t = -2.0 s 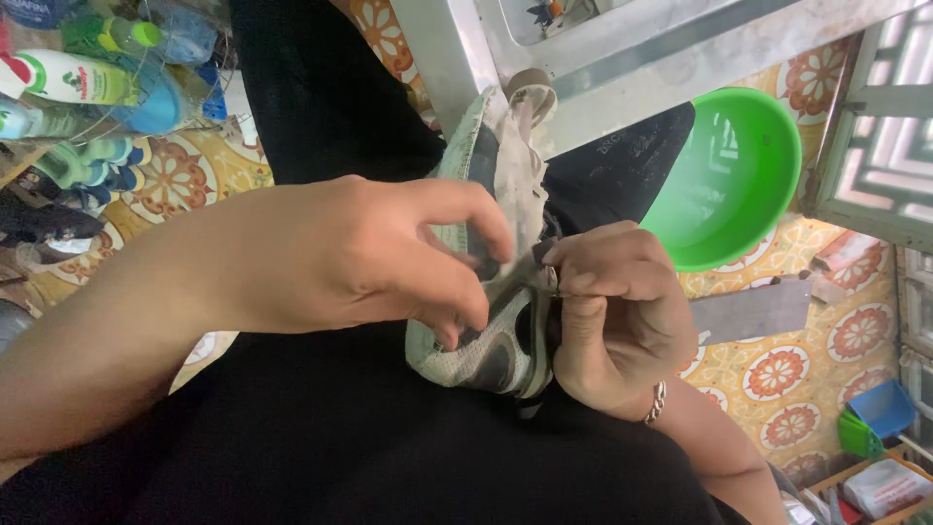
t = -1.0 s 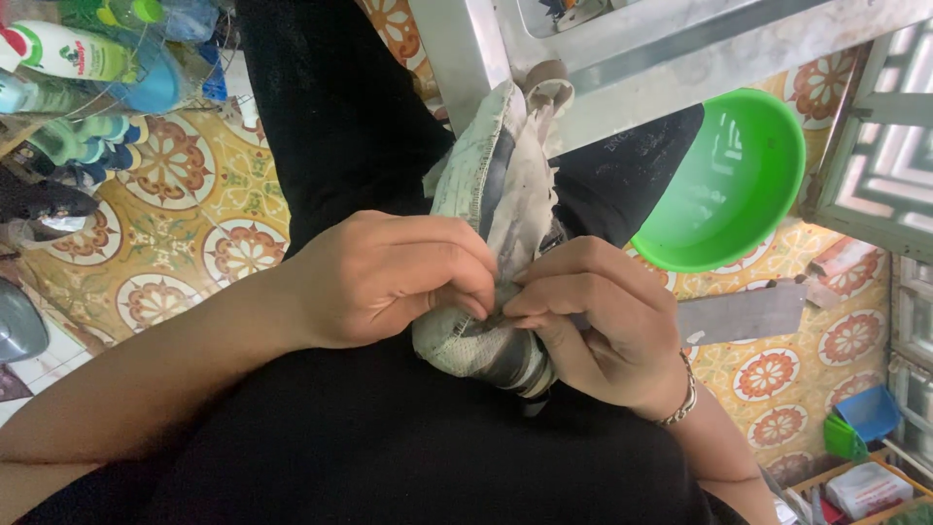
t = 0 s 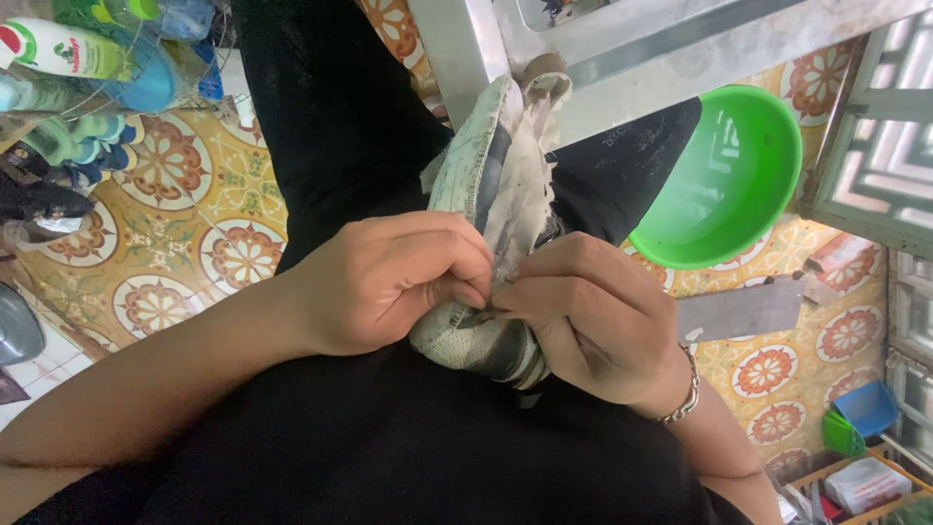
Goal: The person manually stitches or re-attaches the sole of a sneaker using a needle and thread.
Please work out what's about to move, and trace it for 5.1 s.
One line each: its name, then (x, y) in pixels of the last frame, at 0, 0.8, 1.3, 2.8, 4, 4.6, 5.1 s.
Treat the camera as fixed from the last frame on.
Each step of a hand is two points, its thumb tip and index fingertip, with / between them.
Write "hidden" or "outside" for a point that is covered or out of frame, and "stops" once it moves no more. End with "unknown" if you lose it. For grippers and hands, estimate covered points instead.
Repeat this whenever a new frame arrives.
worn grey and white sneaker: (488, 239) (489, 238) (490, 239) (502, 237) (500, 220) stops
small razor blade: (485, 315) (492, 311) (489, 313) (550, 294) (500, 288) stops
left hand: (480, 296)/(479, 286) (483, 304)/(474, 293) (485, 306)/(472, 292) (486, 316)/(487, 304) (490, 277)/(483, 275) stops
right hand: (506, 290)/(509, 291) (511, 294)/(514, 293) (505, 299)/(511, 294) (568, 279)/(581, 279) (516, 276)/(522, 273) (515, 272)/(519, 272) (515, 269)/(520, 275)

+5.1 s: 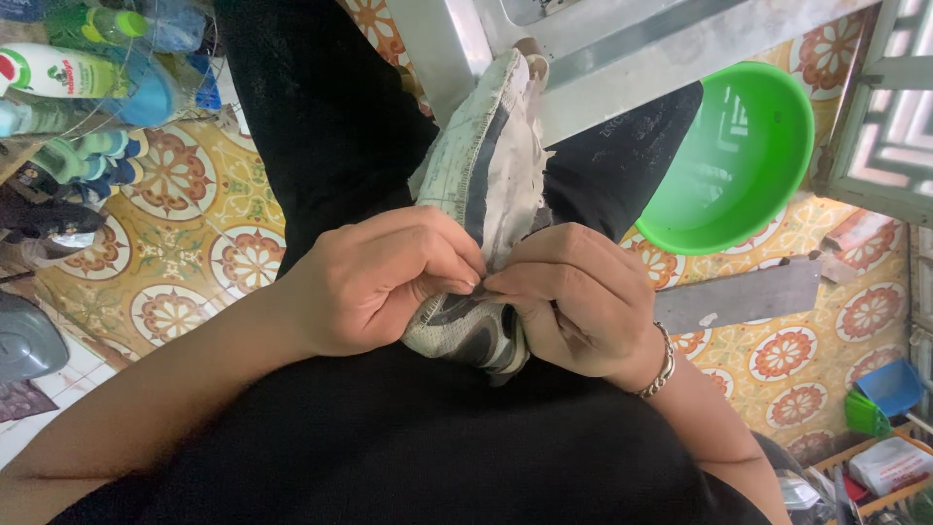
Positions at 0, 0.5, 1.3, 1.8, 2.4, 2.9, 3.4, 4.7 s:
worn grey and white sneaker: (480, 219) (480, 216) (480, 216) (477, 214) (477, 216) (478, 216) (479, 215) (483, 199)
small razor blade: (481, 293) (484, 290) (486, 290) (485, 287) (480, 292) (485, 291) (497, 279) (549, 278)
left hand: (472, 286)/(460, 281) (472, 288)/(459, 280) (472, 289)/(460, 282) (468, 287)/(457, 284) (469, 280)/(457, 277) (469, 284)/(458, 280) (469, 283)/(457, 276) (455, 283)/(483, 278)
right hand: (498, 270)/(502, 277) (498, 279)/(504, 278) (503, 279)/(509, 278) (504, 273)/(506, 274) (505, 273)/(502, 277) (504, 278)/(508, 282) (518, 271)/(523, 265) (562, 269)/(566, 264)

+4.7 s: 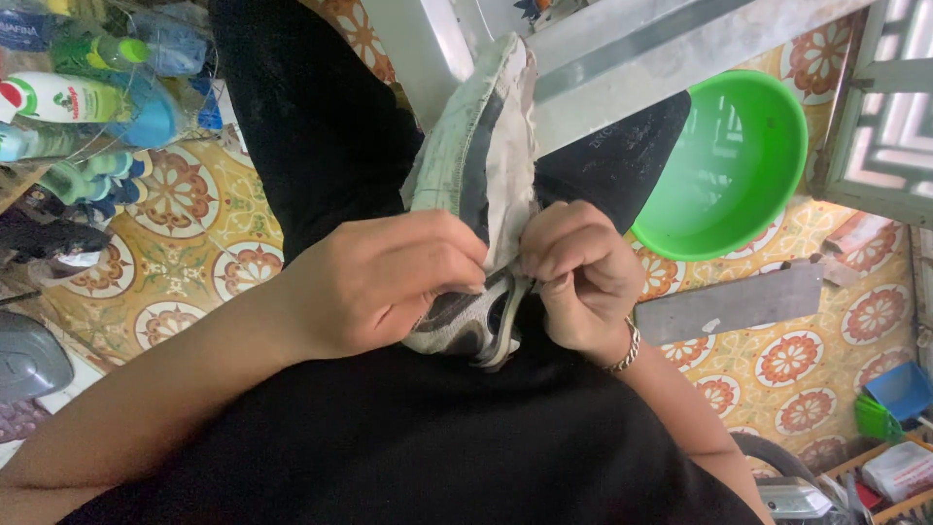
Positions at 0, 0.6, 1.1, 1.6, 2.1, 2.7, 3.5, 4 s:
small razor blade: (536, 281) (486, 263) (485, 266) (484, 265) (511, 257) (493, 262) stops
left hand: (447, 288)/(472, 281) (474, 245)/(467, 246) (478, 250)/(468, 249) (481, 252)/(468, 251) (481, 247)/(469, 241) (480, 245)/(470, 244) (473, 236)/(467, 239) (471, 234)/(466, 238)
right hand: (548, 273)/(553, 269) (497, 257)/(507, 255) (495, 259)/(502, 256) (496, 257)/(504, 256) (518, 244)/(529, 243) (507, 250)/(510, 249) (501, 254)/(506, 252) (507, 252)/(503, 244)

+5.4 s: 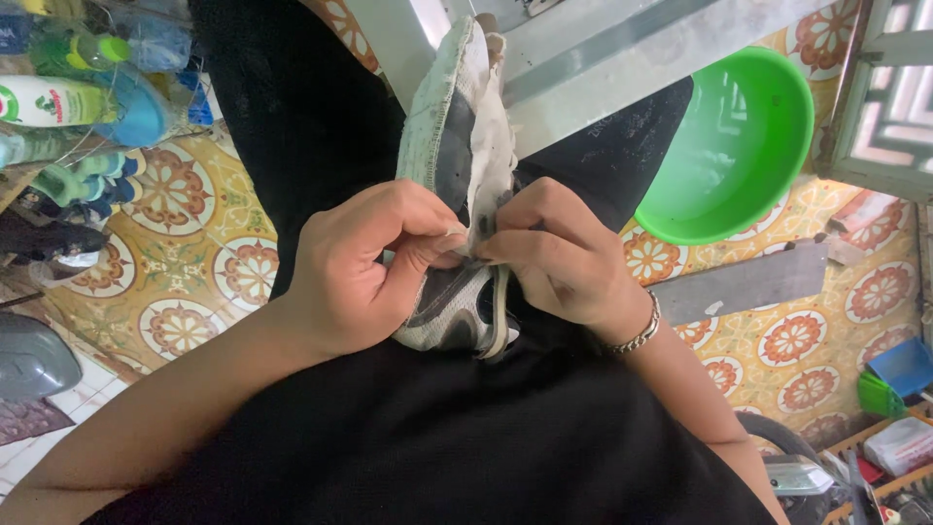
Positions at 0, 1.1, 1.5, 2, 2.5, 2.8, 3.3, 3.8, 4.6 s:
worn grey and white sneaker: (456, 193) (462, 199) (466, 204) (469, 200) (444, 189) (471, 161) (494, 65) (461, 118) (507, 157)
small razor blade: (471, 258) (571, 221) hidden hidden hidden hidden hidden hidden hidden
left hand: (454, 227)/(444, 233) (436, 189)/(462, 196) (491, 244)/(494, 204) (463, 176)/(485, 182) (370, 105)/(384, 121) (427, 147)/(447, 141) (440, 72)/(449, 60) outside (465, 194)/(499, 70)
right hand: (498, 243)/(491, 244) (582, 220)/(585, 215) (562, 229)/(564, 225) (555, 228)/(555, 222) (520, 278)/(525, 266) (589, 209)/(585, 207) (494, 223)/(498, 214) (539, 178)/(532, 181) (606, 255)/(633, 243)

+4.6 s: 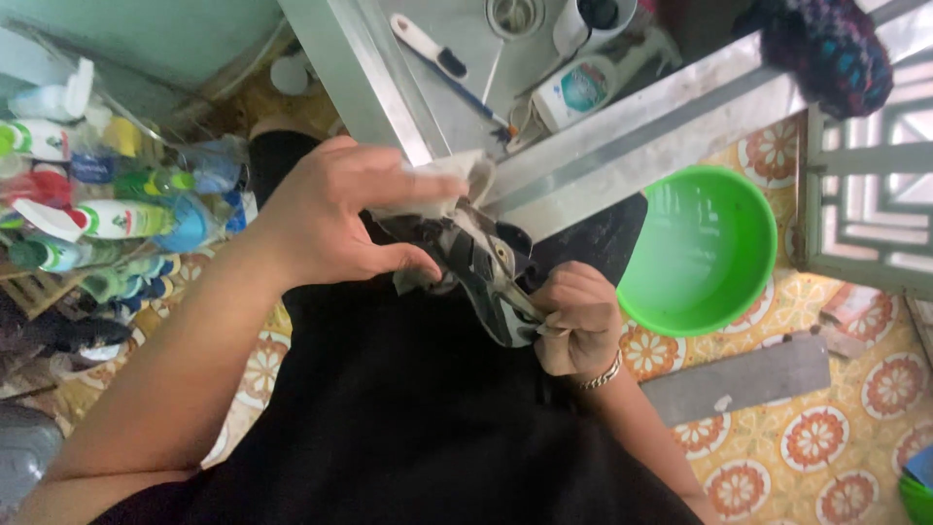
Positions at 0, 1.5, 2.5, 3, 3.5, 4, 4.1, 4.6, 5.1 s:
worn grey and white sneaker: (464, 251) (458, 261) (442, 255) (447, 261) (468, 236) (451, 185) (453, 197) (450, 213) (452, 218)
small razor blade: hidden hidden hidden hidden (730, 150) (530, 182) (524, 187) (483, 213) (483, 228)
left hand: (433, 276)/(455, 197) (482, 275)/(495, 237) (489, 249)/(490, 235) (496, 236)/(493, 233) (470, 186)/(455, 190) (439, 114)/(421, 120) (441, 142)/(436, 143) (439, 245)/(436, 232) (436, 239)/(428, 234)
right hand: (541, 320)/(563, 312) (565, 224)/(563, 224) (567, 236)/(560, 236) (580, 218)/(578, 222) (736, 157)/(719, 166) (530, 194)/(527, 189) (526, 199)/(522, 195) (491, 225)/(487, 231) (488, 237)/(489, 249)

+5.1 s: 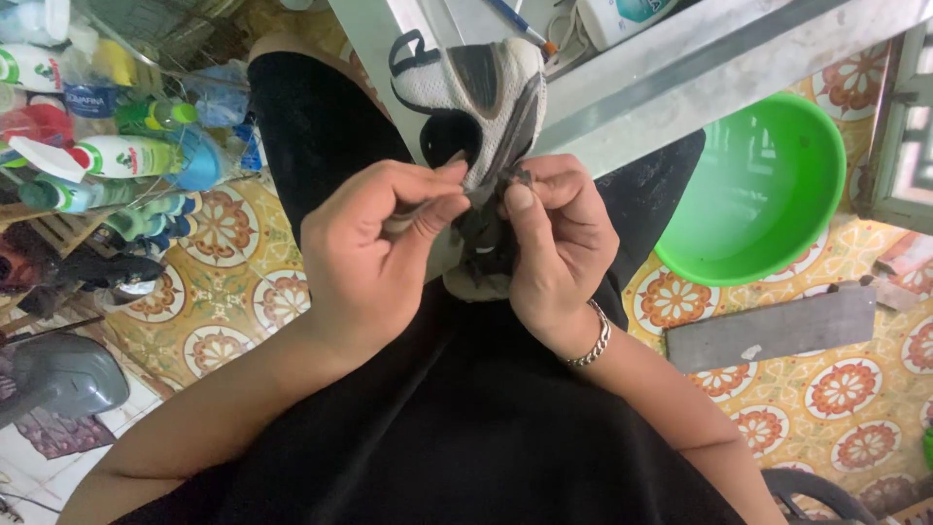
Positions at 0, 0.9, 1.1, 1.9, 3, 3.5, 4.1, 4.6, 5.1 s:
worn grey and white sneaker: (481, 168) (482, 168) (485, 166) (484, 156) (486, 165) (488, 168) (490, 170) (500, 164) (500, 167)
small razor blade: (518, 179) (517, 172) (524, 167) (531, 152) (500, 171) (499, 182) (496, 182) (558, 153) (554, 160)
left hand: (463, 196)/(452, 189) (462, 180)/(457, 177) (461, 174)/(460, 174) (459, 146)/(454, 156) (476, 162)/(452, 179) (474, 159)/(448, 177) (472, 165)/(450, 183) (475, 172)/(468, 181) (491, 172)/(478, 162)
right hand: (523, 191)/(524, 206) (524, 181)/(526, 194) (530, 176)/(531, 181) (539, 167)/(537, 160) (509, 176)/(522, 164) (509, 193)/(518, 186) (505, 187)/(515, 187) (561, 166)/(571, 153) (553, 175)/(556, 159)

